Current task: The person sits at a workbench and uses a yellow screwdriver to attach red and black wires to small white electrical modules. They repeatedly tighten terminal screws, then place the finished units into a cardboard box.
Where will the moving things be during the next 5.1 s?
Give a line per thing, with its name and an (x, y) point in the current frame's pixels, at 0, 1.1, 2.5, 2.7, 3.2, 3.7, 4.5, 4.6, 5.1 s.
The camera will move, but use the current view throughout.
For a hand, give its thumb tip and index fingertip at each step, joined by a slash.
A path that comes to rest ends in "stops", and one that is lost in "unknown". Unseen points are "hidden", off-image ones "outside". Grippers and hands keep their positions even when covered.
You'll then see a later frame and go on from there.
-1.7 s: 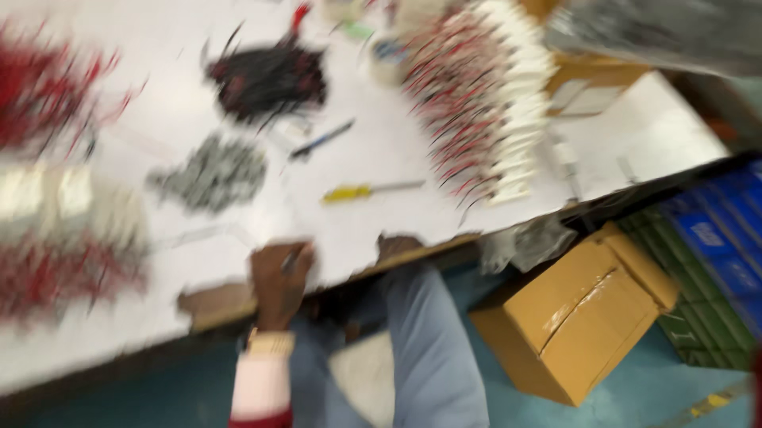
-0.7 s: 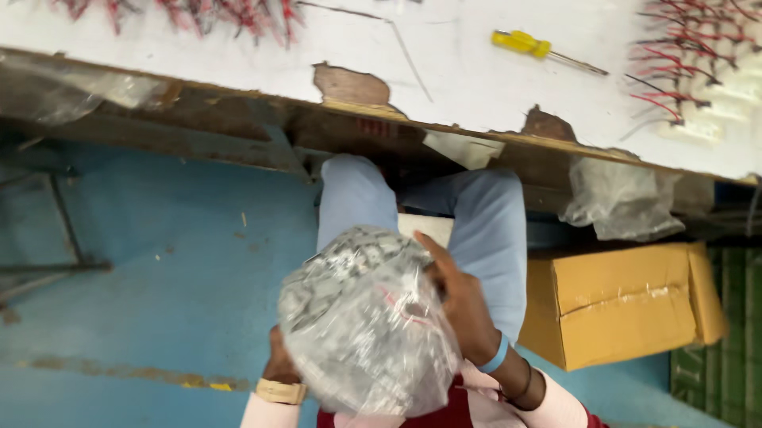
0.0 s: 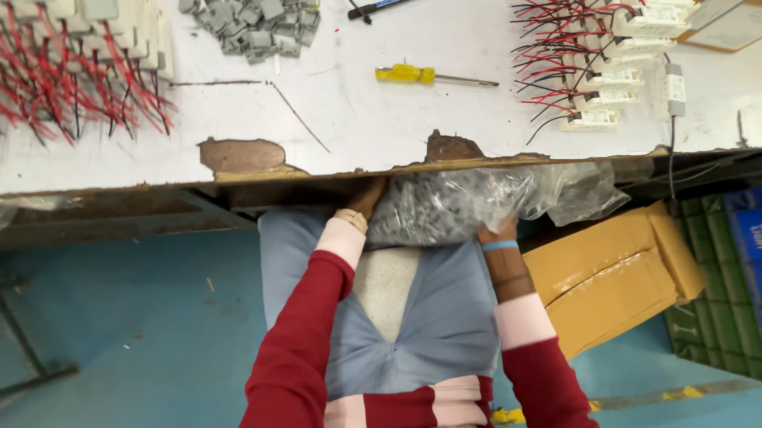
white module with red and black wires: hidden hidden (139, 18) (311, 122) (359, 129) (364, 129) (348, 148) (344, 144) (341, 156)
short black connector cable: hidden hidden hidden hidden hidden (330, 50) (299, 153) (307, 159) (311, 167)
left hand: (389, 173)/(382, 167) (396, 194)/(397, 184) (195, 58)/(177, 52) (328, 134)/(307, 130) (334, 1)/(314, 7) (300, 71)/(306, 59) (306, 154)/(304, 147) (306, 166)/(304, 156) (309, 177)/(310, 162)
right hand: (482, 182)/(505, 161) (473, 171)/(483, 166) (381, 116)/(392, 98) (367, 119)/(371, 111) (365, 148)/(363, 115) (373, 150)/(364, 118) (347, 147)/(347, 134) (344, 148)/(341, 151) (338, 152)/(335, 157)

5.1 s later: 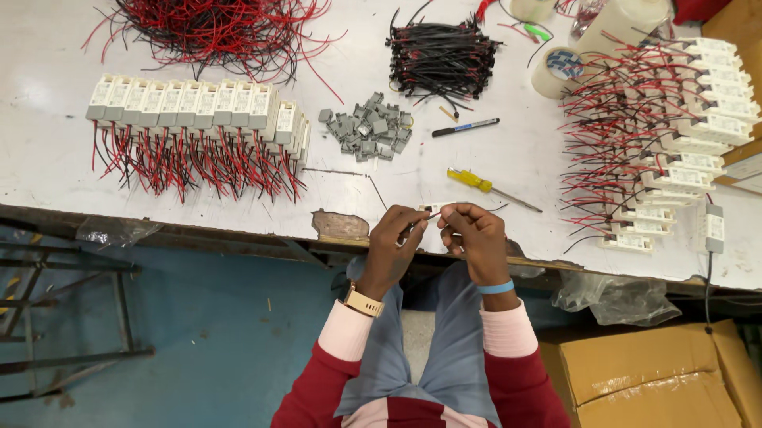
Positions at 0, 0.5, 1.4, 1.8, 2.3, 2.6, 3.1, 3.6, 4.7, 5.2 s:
yellow screwdriver: (489, 188) (489, 188) (482, 182) (474, 184) (481, 186) (480, 186) (480, 189) stops
short black connector cable: (426, 216) (404, 217) (382, 227) stops
right hand: (448, 208)/(444, 211) (466, 190)/(466, 190) (477, 147)/(487, 172) (465, 148)/(469, 172) (465, 147)/(472, 173) (465, 146)/(473, 174) (461, 151)/(469, 176) (463, 149)/(468, 173) (465, 154)/(471, 178) (464, 155)/(469, 180)

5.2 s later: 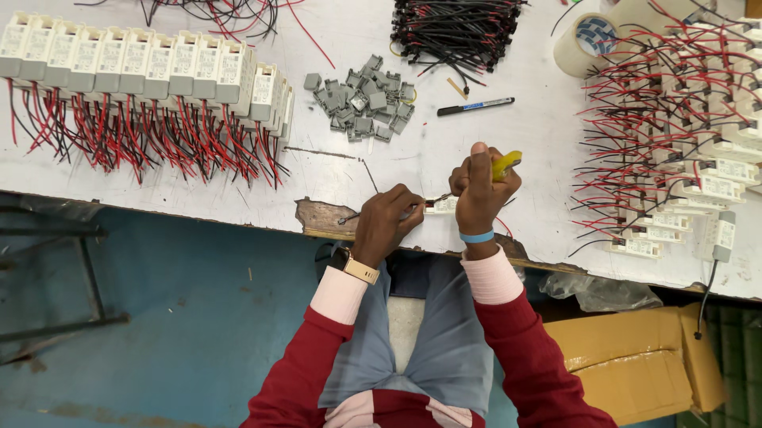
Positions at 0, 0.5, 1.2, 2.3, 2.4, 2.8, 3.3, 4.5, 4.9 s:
yellow screwdriver: (482, 177) (493, 177) (472, 205) (482, 187) (481, 187) (481, 185) (478, 181) stops
short black connector cable: (375, 212) (374, 215) (419, 209) (378, 217) stops
left hand: (422, 208)/(420, 204) (416, 207)/(415, 203) (433, 207)/(435, 200) (418, 213)/(415, 212) (418, 213)/(416, 212) stops
right hand: (479, 146)/(480, 176) (497, 142)/(494, 170) (452, 201)/(449, 203) (486, 162)/(490, 197) (484, 163)/(489, 196) (480, 162)/(487, 196) (474, 162)/(488, 192) (468, 165)/(488, 194) (464, 166)/(484, 195)

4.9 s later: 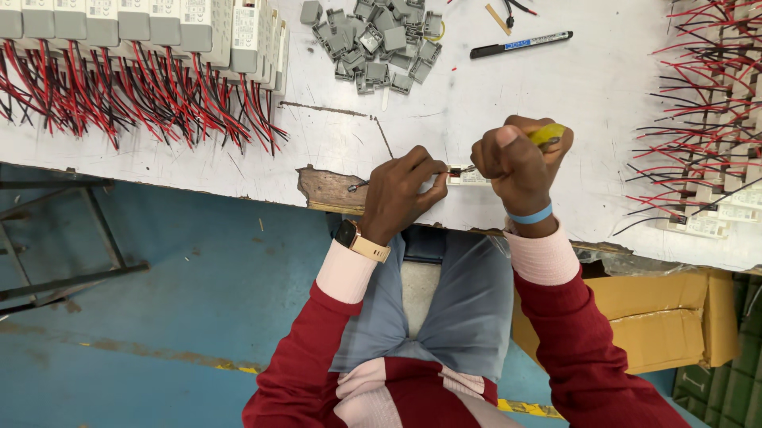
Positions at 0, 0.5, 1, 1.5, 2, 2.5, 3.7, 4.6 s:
short black connector cable: (391, 180) (391, 179) (390, 181) (391, 180) (380, 189) (385, 195) (379, 197) (456, 169)
left hand: (443, 174)/(440, 172) (441, 172)/(441, 168) (443, 173)/(437, 170) (440, 172)/(436, 172) (448, 174)/(433, 178) (457, 173)/(437, 178) (454, 173)/(443, 173) (464, 165)/(450, 167)
right hand: (506, 129)/(528, 166) (510, 133)/(534, 167) (509, 130)/(532, 167) (510, 130)/(533, 166) (511, 128)/(529, 166) (511, 124)/(530, 160) (509, 123)/(524, 161) (499, 119)/(512, 156)

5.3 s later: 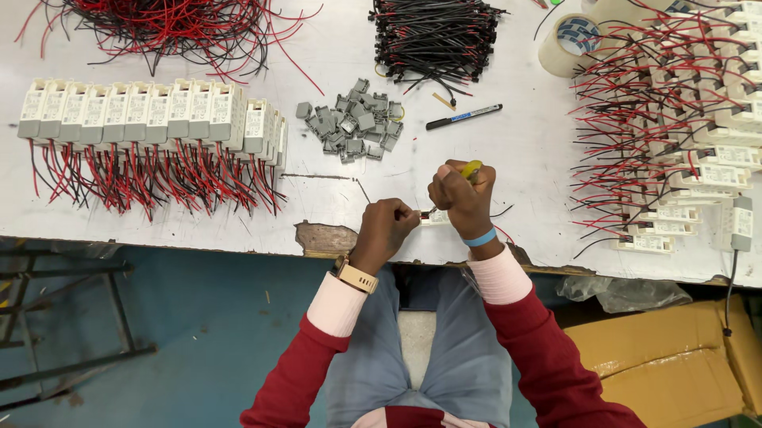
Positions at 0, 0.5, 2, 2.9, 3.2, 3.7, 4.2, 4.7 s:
yellow screwdriver: (457, 184) (509, 201) (474, 193) (468, 192) (469, 191) (463, 196) (462, 195) (461, 202)
short black connector cable: (416, 216) (393, 237) (361, 248) (363, 237) (363, 236) (365, 233) (370, 230) (371, 244)
left hand: (417, 214)/(409, 220) (414, 240)/(415, 235) (412, 228)/(411, 226) (413, 224)/(411, 223) (414, 225)/(412, 224) (411, 230)/(410, 233) (410, 234)/(411, 235) (410, 236)/(415, 230)
right hand: (445, 168)/(460, 196) (491, 186)/(487, 207) (492, 166)/(488, 202) (482, 172)/(478, 206) (483, 171)/(476, 206) (468, 175)/(472, 209) (459, 180)/(466, 211) (456, 181)/(463, 213)

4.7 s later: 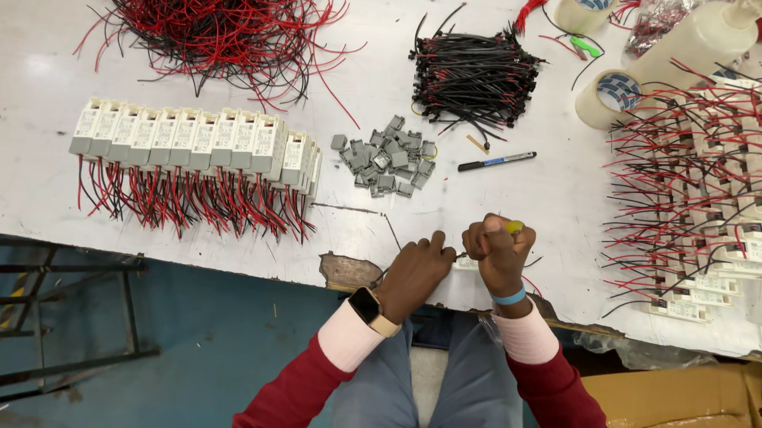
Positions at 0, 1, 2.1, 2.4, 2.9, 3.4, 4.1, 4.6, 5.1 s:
yellow screwdriver: (495, 238) (493, 234) (493, 235) (494, 234) (494, 234) (492, 235) (490, 234) (492, 210) (513, 213)
short black connector cable: (396, 269) (397, 249) (396, 255) (394, 255) (392, 258) (393, 256) (397, 254) (387, 230) (379, 240)
left hand: (437, 264)/(442, 258) (436, 261)/(440, 258) (445, 257)/(449, 249) (443, 257)/(444, 248) (444, 256)/(443, 248) (444, 254)/(445, 246) (444, 256)/(447, 246) (434, 243)/(447, 241) (432, 257)/(439, 251)
right hand: (493, 217)/(495, 248) (490, 214)/(498, 249) (489, 214)/(498, 248) (490, 214)/(500, 248) (491, 214)/(500, 248) (487, 215)/(498, 249) (484, 216)/(494, 248) (505, 188)/(501, 214) (489, 213)/(510, 204)

